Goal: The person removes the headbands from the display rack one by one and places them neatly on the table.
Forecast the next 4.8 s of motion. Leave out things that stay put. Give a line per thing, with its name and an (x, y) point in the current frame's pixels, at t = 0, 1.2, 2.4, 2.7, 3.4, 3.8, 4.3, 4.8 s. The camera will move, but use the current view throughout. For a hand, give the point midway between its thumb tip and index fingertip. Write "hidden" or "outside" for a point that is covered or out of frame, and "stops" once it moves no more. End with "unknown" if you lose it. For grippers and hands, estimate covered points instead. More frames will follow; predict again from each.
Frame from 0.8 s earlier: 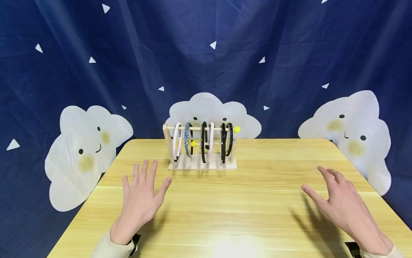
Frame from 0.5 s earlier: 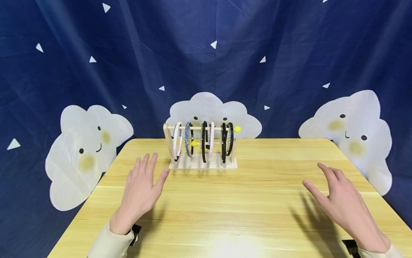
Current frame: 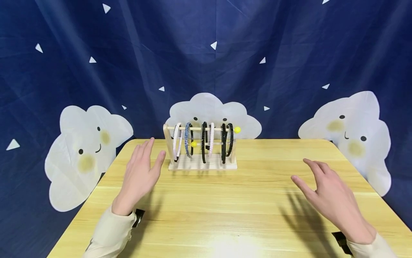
thin black toothed headband: (230, 140) (230, 140) (230, 139) (231, 140) (232, 139) (233, 137) (236, 133) (239, 132)
left hand: (156, 145) (160, 128) unknown
right hand: (299, 169) (248, 147) (231, 138) (230, 138) (232, 138) (236, 136) (244, 133) (247, 132)

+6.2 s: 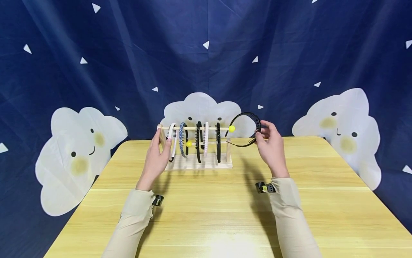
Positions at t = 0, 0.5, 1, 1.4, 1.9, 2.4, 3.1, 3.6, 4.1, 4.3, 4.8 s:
thin black toothed headband: (245, 129) (252, 127) (252, 132) (252, 137) (250, 145) (249, 151) (248, 154) (248, 155) (248, 156) (248, 156) (243, 156)
right hand: (259, 127) (267, 128) (270, 133) (268, 139) (266, 147) (263, 152) (263, 157) (262, 157) (263, 158) (263, 157) (262, 151)

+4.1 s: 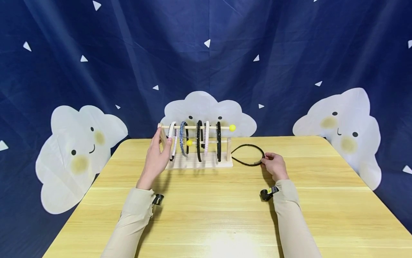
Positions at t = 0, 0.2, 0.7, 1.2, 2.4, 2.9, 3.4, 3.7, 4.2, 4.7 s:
thick black toothed headband: (219, 142) (219, 142) (219, 142) (219, 142) (219, 142) (219, 141) (219, 140) (218, 139) (221, 136) (227, 133)
right hand: (263, 157) (264, 156) (263, 150) (252, 135) (219, 118) (216, 123) (215, 126) (217, 126) (223, 125) (231, 122)

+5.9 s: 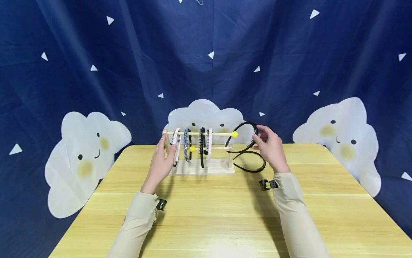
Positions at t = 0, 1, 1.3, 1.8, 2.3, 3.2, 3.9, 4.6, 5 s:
thick black toothed headband: (243, 137) (250, 137) (256, 136) (274, 137) (287, 141) (285, 150) (284, 156) (283, 158) (283, 159)
right hand: (254, 131) (266, 133) (274, 134) (292, 137) (305, 142) (301, 153) (301, 159) (301, 161) (301, 163)

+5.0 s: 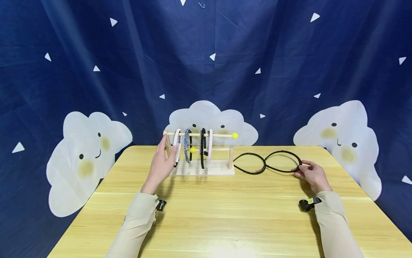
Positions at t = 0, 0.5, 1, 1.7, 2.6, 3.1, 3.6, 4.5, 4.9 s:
right hand: (301, 165) (299, 167) (298, 168) (298, 168) (293, 154) (292, 142) (281, 136) (246, 134) (230, 137)

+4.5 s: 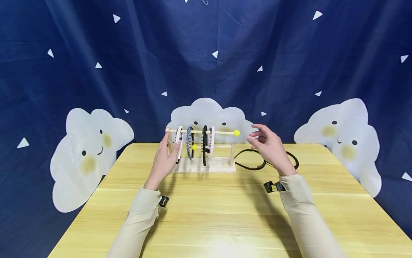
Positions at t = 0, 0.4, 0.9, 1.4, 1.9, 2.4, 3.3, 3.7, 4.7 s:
pale pink toothed headband: (212, 142) (212, 142) (212, 142) (213, 142) (213, 142) (216, 141) (224, 140) (228, 139) (240, 137)
right hand: (248, 131) (232, 134) (218, 136) (211, 136) (210, 135) (216, 135) (230, 135) (237, 136) (252, 135)

